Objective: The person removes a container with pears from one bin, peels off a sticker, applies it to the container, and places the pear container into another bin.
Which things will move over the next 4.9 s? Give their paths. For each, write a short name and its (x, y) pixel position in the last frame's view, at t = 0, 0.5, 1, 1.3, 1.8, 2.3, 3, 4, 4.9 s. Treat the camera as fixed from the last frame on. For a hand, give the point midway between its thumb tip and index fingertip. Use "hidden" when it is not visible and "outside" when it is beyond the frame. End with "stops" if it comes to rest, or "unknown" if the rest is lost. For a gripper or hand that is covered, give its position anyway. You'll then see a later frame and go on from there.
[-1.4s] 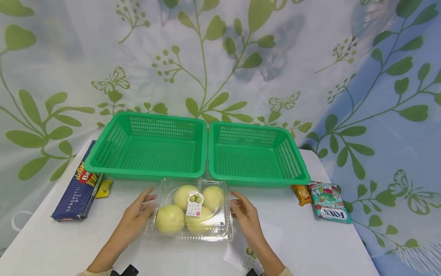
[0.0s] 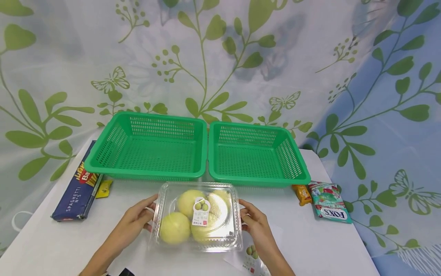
clear plastic container of pears: (197, 217) (201, 216) (205, 211) (207, 205) (206, 198) (208, 197) (213, 184) (220, 173) (226, 164)
left hand: (158, 205) (159, 204) (161, 200) (163, 194) (163, 189) (165, 186) (172, 175) (179, 166) (185, 156)
right hand: (241, 206) (247, 204) (253, 199) (255, 193) (254, 185) (255, 184) (260, 174) (264, 164) (269, 157)

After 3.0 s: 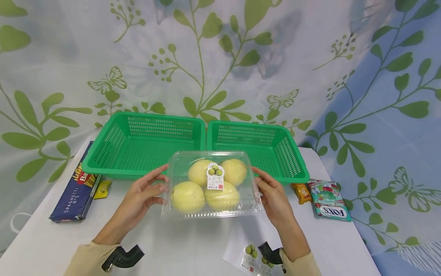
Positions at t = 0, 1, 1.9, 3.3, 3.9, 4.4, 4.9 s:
clear plastic container of pears: (211, 184) (218, 172) (223, 163) (240, 153) (246, 150) (246, 150) (250, 152)
left hand: (170, 175) (176, 165) (182, 156) (204, 148) (213, 141) (221, 143) (231, 146)
right hand: (258, 173) (263, 163) (267, 156) (281, 147) (286, 141) (281, 144) (280, 147)

